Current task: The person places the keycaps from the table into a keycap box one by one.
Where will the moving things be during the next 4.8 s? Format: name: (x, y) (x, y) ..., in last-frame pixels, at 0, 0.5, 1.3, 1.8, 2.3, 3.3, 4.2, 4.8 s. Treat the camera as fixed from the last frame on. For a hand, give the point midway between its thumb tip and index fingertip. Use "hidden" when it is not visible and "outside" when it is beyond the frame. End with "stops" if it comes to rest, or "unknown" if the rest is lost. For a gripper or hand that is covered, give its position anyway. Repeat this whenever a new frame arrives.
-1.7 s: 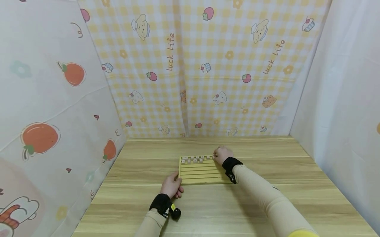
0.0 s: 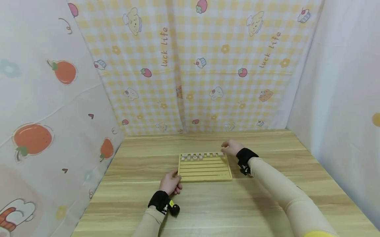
small pale keycap: hidden (250, 169) (250, 168) (249, 163) (204, 155) hidden (219, 143) (223, 147)
right hand: (220, 149) (245, 164) (249, 173) (245, 165) (203, 158) (189, 161) (216, 143) (221, 145)

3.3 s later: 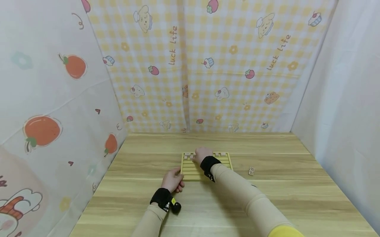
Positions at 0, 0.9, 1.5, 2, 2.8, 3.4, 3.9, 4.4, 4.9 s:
small pale keycap: hidden (224, 144) (227, 147) (226, 150) hidden hidden (223, 147) (223, 150) (214, 152)
right hand: (193, 160) (221, 144) (226, 146) (224, 152) (222, 172) (222, 175) (221, 146) (219, 149) (211, 153)

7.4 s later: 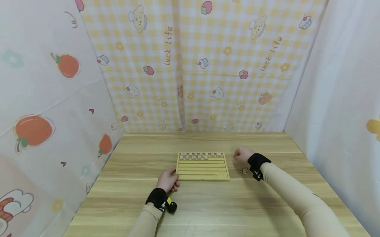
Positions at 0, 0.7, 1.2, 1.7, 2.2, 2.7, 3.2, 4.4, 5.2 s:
small pale keycap: (245, 169) (245, 169) (236, 152) (229, 144) (222, 149) (212, 156) stops
right hand: (233, 158) (243, 169) (234, 152) (228, 143) (219, 149) (210, 158) (209, 158) (220, 154) (241, 174)

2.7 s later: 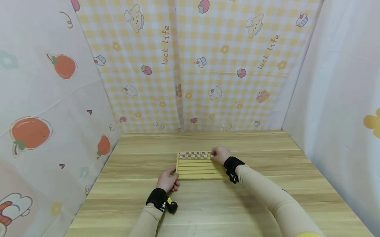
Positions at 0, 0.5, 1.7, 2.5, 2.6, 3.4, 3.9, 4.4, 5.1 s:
small pale keycap: hidden hidden hidden (244, 169) (244, 169) (227, 146) (223, 145) (220, 151) (217, 155)
right hand: (210, 157) (209, 157) (219, 153) (241, 173) (241, 172) (226, 145) (219, 147) (218, 152) (215, 157)

